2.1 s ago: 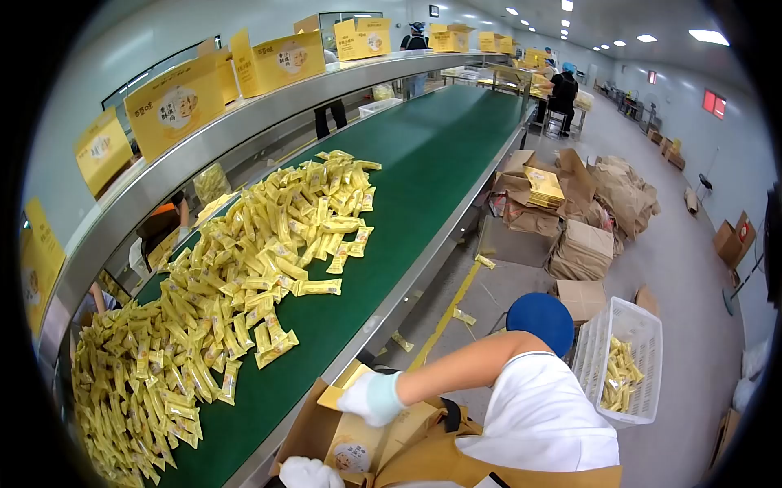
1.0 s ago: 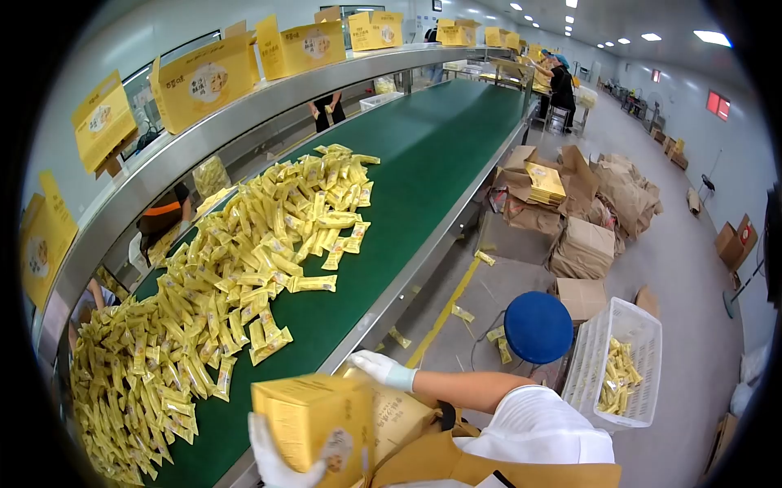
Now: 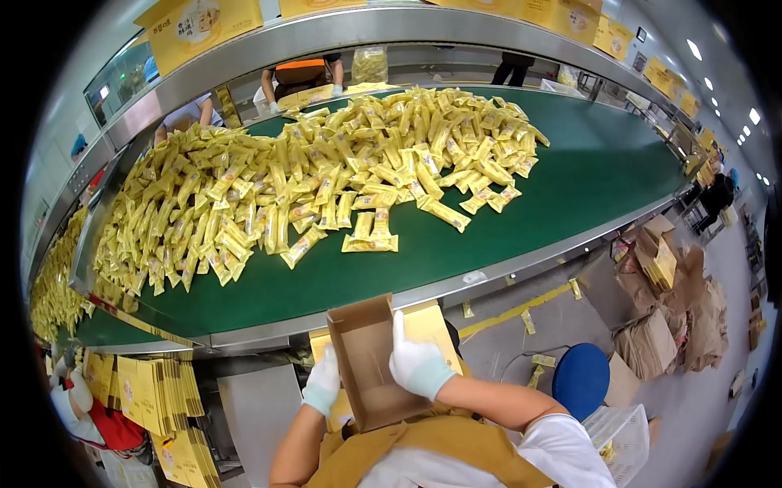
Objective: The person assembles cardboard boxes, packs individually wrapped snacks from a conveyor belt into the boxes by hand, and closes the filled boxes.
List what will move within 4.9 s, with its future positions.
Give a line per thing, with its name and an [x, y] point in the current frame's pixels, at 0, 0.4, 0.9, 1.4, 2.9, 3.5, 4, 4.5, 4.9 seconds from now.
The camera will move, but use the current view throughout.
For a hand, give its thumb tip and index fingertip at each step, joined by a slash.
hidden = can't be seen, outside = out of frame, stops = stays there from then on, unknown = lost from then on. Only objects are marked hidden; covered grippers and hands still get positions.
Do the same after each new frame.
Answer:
bunch of yellow wrapped snacks: hidden hidden hidden hidden [294, 269] [318, 249] [323, 250] [310, 264] [313, 276]
bunch of yellow wrapped snacks: hidden hidden hidden hidden [406, 275] [401, 240] [410, 239] [419, 248] [415, 263]
left hand: [342, 355]/[341, 360] [318, 362]/[315, 349] [302, 222]/[287, 207] [326, 228]/[313, 216] [303, 272]/[295, 254] [324, 264]/[317, 242] [319, 263]/[319, 248] [308, 278]/[303, 262] [328, 298]/[304, 262]
right hand: [397, 356]/[402, 312] [416, 343]/[415, 325] [421, 188]/[431, 177] [385, 204]/[395, 193] [417, 283]/[410, 266] [394, 254]/[398, 236] [416, 259]/[426, 246] [429, 265]/[434, 247] [417, 288]/[431, 249]

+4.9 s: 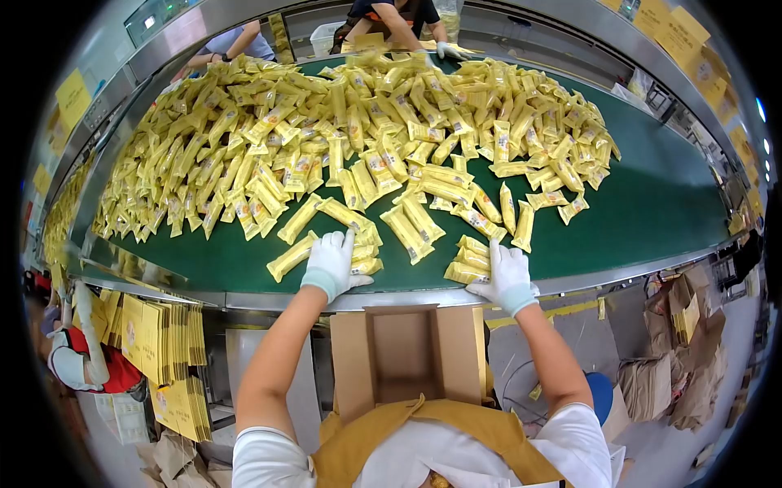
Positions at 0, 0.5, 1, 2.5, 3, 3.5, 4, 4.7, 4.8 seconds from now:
bunch of yellow wrapped snacks: [357, 253] [317, 250] [315, 271] [414, 342] [404, 338] [406, 341] [404, 332] stops
bunch of yellow wrapped snacks: [474, 261] [458, 227] [465, 258] hidden [398, 393] [400, 387] [407, 374] stops
left hand: [370, 282]/[348, 234] [338, 272]/[309, 239] [327, 302]/[306, 260] [417, 373]/[408, 298] [414, 337]/[426, 312] [402, 362]/[421, 326] [356, 205]/[336, 181] [350, 271]/[354, 238] [333, 265]/[327, 229]
right hand: [470, 290]/[494, 250] [453, 250]/[472, 219] [467, 288]/[477, 245] [391, 379]/[377, 361] [408, 399]/[398, 377] [394, 377]/[391, 370] [491, 209]/[509, 192] [468, 261]/[465, 238] [486, 255]/[482, 232]

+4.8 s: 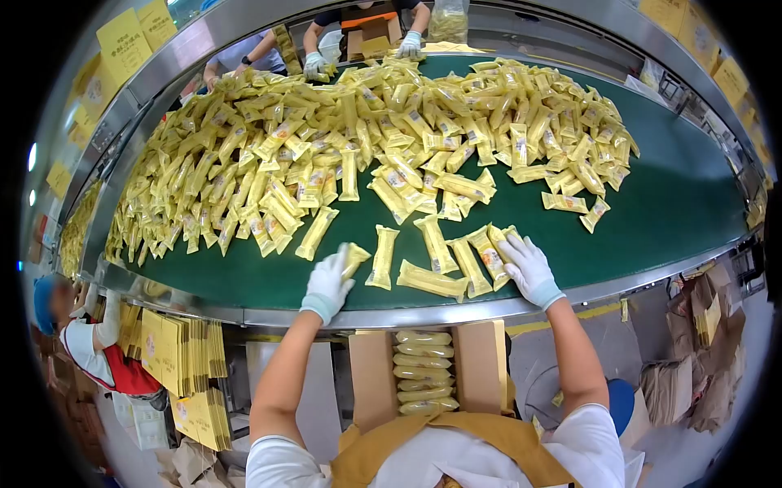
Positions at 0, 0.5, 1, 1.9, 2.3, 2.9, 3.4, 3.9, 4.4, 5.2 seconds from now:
bunch of yellow wrapped snacks: [351, 261] [379, 238] [435, 281] [357, 265] [358, 270] [414, 233] [411, 259] [393, 262] [354, 257] [436, 372]
bunch of yellow wrapped snacks: [499, 250] [518, 246] [503, 246] [495, 253] [471, 245] [468, 276] [454, 286] [459, 269] [494, 267] [418, 410]
left hand: [350, 281]/[343, 245] [387, 258]/[366, 235] [429, 292]/[442, 273] [365, 291]/[344, 245] [369, 298]/[340, 248] [434, 252]/[409, 224] [412, 291]/[399, 245] [401, 295]/[383, 249] [373, 265]/[342, 236] [439, 384]/[442, 336]
right hand: [507, 268]/[502, 244] [528, 260]/[535, 236] [493, 256]/[510, 245] [496, 277]/[516, 236] [458, 249]/[470, 253] [479, 303]/[473, 260] [466, 316]/[464, 275] [466, 296]/[468, 261] [483, 272]/[495, 239] [420, 410]/[402, 387]

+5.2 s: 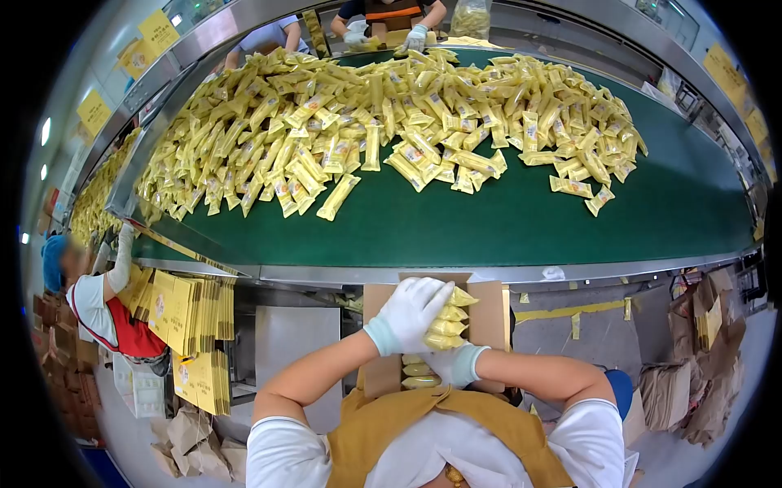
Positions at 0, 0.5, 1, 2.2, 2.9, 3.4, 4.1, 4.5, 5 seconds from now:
bunch of yellow wrapped snacks: [445, 317] [436, 311] stops
bunch of yellow wrapped snacks: [423, 370] [420, 366] [432, 353] stops
bunch of yellow wrapped snacks: hidden hidden hidden [351, 206] [360, 216] [373, 229] [367, 225] [428, 252] [387, 227]
bunch of yellow wrapped snacks: hidden hidden hidden [493, 211] [473, 218] [466, 232] [427, 214] [498, 217] [482, 232]
left hand: [447, 333]/[452, 280] [433, 326]/[448, 285] [349, 197]/[333, 183] [356, 215]/[341, 201] [359, 229]/[347, 221] [380, 245]/[361, 214] [381, 241]/[358, 222] [436, 276]/[423, 252] [396, 248]/[386, 215]
right hand: [425, 370]/[409, 345] [432, 368]/[425, 355] [489, 188]/[488, 174] [488, 226]/[507, 218] [489, 223]/[487, 213] [467, 256]/[477, 209] [427, 243]/[439, 200] [483, 233]/[506, 209] [479, 254]/[495, 210]

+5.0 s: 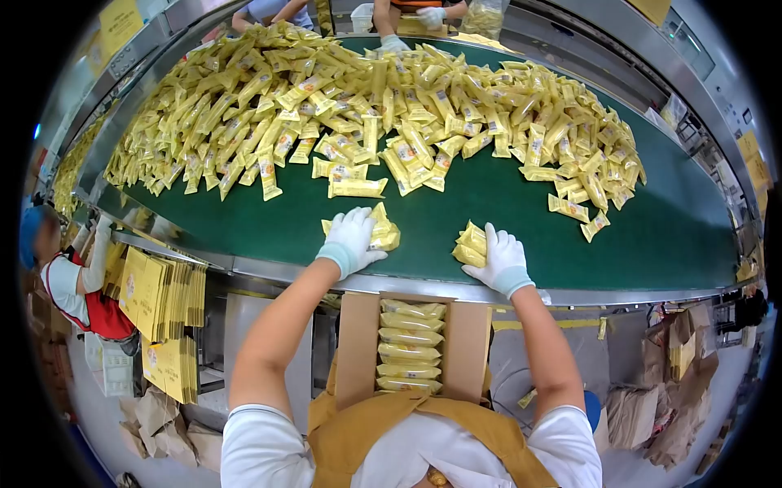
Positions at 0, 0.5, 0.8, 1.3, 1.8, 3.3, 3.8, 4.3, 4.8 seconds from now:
yellow cardboard box: [412, 346] [412, 346] [412, 346] [412, 346] [412, 346] outside hidden hidden hidden
bunch of yellow wrapped snacks: [374, 231] [360, 222] [399, 308] [420, 335] [411, 334] hidden hidden hidden hidden
bunch of yellow wrapped snacks: [474, 248] [483, 258] [401, 373] [402, 394] [415, 394] hidden hidden hidden hidden
left hand: [380, 255]/[373, 218] [370, 239]/[341, 204] [399, 362]/[406, 266] [421, 359]/[434, 312] [432, 381]/[429, 330] outside [398, 24]/outside [476, 261]/[485, 230] [480, 260]/[491, 234]
right hand: [468, 270]/[491, 225] [474, 293]/[501, 231] [422, 396]/[403, 360] [423, 408]/[406, 388] [437, 385]/[440, 375] unknown

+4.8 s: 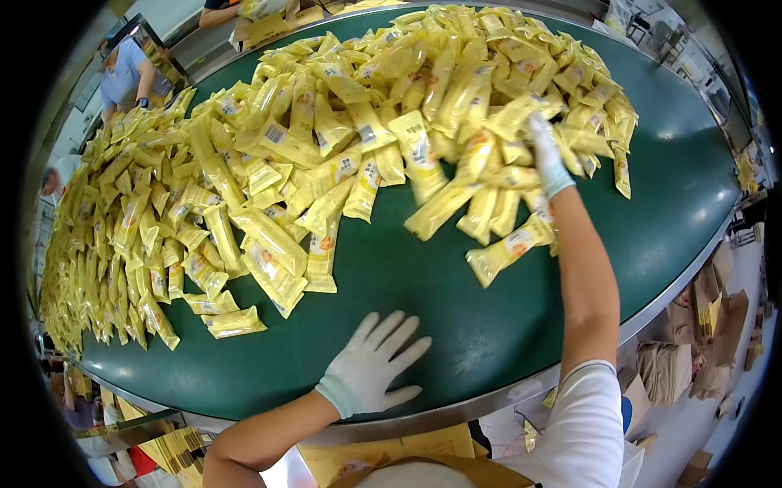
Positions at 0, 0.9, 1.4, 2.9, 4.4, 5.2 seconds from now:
yellow cardboard box: [389, 456] [389, 456] [386, 455] [449, 479] [405, 442] [384, 446]
heap of yellow wrapped snacks: [495, 171] [268, 328] [255, 382] stops
left hand: [417, 389]/[426, 343] [367, 373]/[357, 353] outside/[336, 473] outside outside [334, 473]/[333, 464]
right hand: [530, 116]/[521, 111] [268, 282]/[281, 247] [449, 447]/[457, 457] outside/[508, 474] [491, 454]/[484, 419] outside

